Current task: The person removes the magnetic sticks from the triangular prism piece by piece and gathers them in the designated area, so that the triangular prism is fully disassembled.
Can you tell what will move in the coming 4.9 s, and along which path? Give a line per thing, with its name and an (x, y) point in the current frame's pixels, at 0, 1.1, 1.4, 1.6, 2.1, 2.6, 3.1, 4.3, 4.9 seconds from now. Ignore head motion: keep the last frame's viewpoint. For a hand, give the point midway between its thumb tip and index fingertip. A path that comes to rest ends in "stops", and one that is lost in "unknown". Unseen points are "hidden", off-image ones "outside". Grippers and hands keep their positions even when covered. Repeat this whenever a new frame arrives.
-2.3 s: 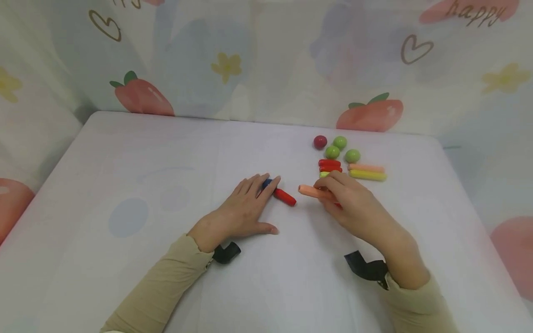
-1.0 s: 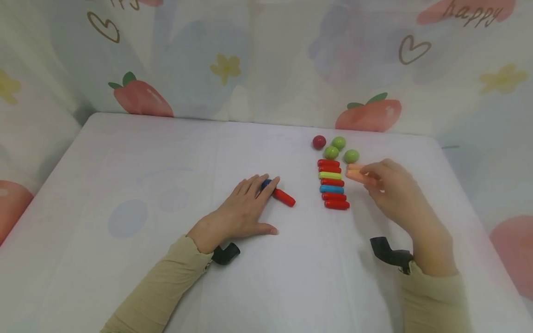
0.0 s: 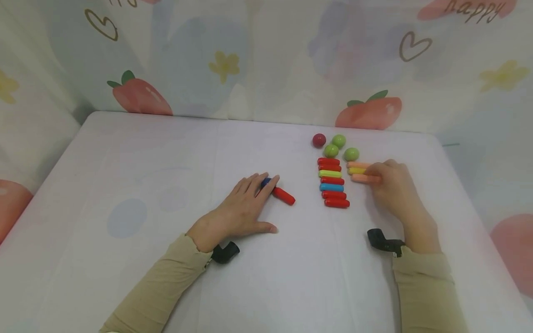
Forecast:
short red magnetic stick: (284, 195) (284, 195) (284, 195) (284, 195) (284, 195) (284, 195) (284, 195) (285, 203) (300, 195)
right hand: (374, 179) (362, 174) (349, 176) (337, 181) (302, 198) (293, 201) (291, 199) (291, 205) (305, 199)

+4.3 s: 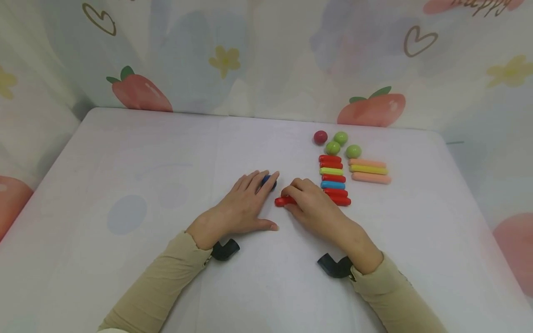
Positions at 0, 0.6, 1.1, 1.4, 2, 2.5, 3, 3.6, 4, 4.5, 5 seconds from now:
short red magnetic stick: (286, 201) (301, 194) (325, 187) (332, 194) (337, 202) (335, 208) stops
dark blue magnetic ball: hidden hidden hidden (269, 183) (269, 183) (269, 183) (282, 192) (288, 205) stops
right hand: (292, 203) (305, 197) (330, 192) (335, 198) (340, 207) (340, 210) (329, 202) (300, 208) (294, 209) stops

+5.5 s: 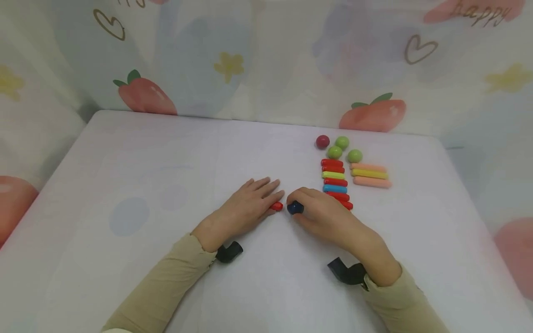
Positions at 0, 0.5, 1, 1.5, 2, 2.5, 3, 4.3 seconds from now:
dark blue magnetic ball: (296, 207) (314, 187) (315, 167) (310, 149) (308, 145) stops
right hand: (300, 212) (316, 191) (318, 170) (315, 153) (311, 148) (310, 148) (313, 145) (299, 188)

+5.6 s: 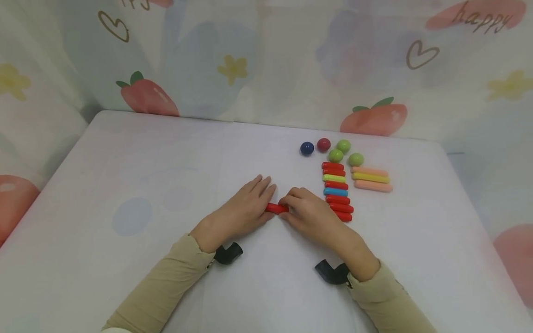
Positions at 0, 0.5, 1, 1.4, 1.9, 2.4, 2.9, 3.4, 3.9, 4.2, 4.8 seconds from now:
short red magnetic stick: (278, 208) (283, 208) (284, 208) (284, 208) (289, 205) (302, 200) (323, 198) (341, 202) (338, 219) stops
right hand: (289, 211) (288, 209) (287, 209) (287, 209) (291, 207) (305, 203) (326, 202) (346, 208) (340, 224) (341, 226) (341, 221)

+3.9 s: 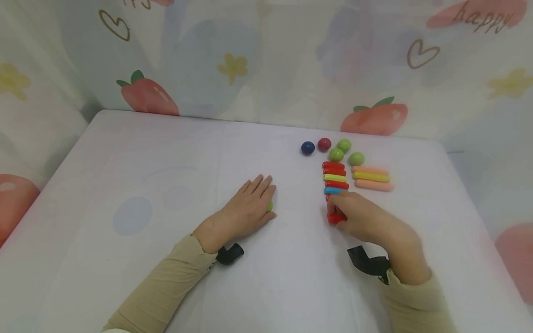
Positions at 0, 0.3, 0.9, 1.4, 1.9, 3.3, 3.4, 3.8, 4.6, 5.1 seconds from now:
green magnetic ball: (269, 205) (269, 206) (269, 206) (270, 206) (264, 206) (282, 204) (283, 204) (282, 203) (287, 170) (285, 154)
right hand: (341, 223) (341, 225) (341, 221) (341, 222) (333, 212) (292, 209) (292, 208) (298, 204) (332, 188) (329, 185)

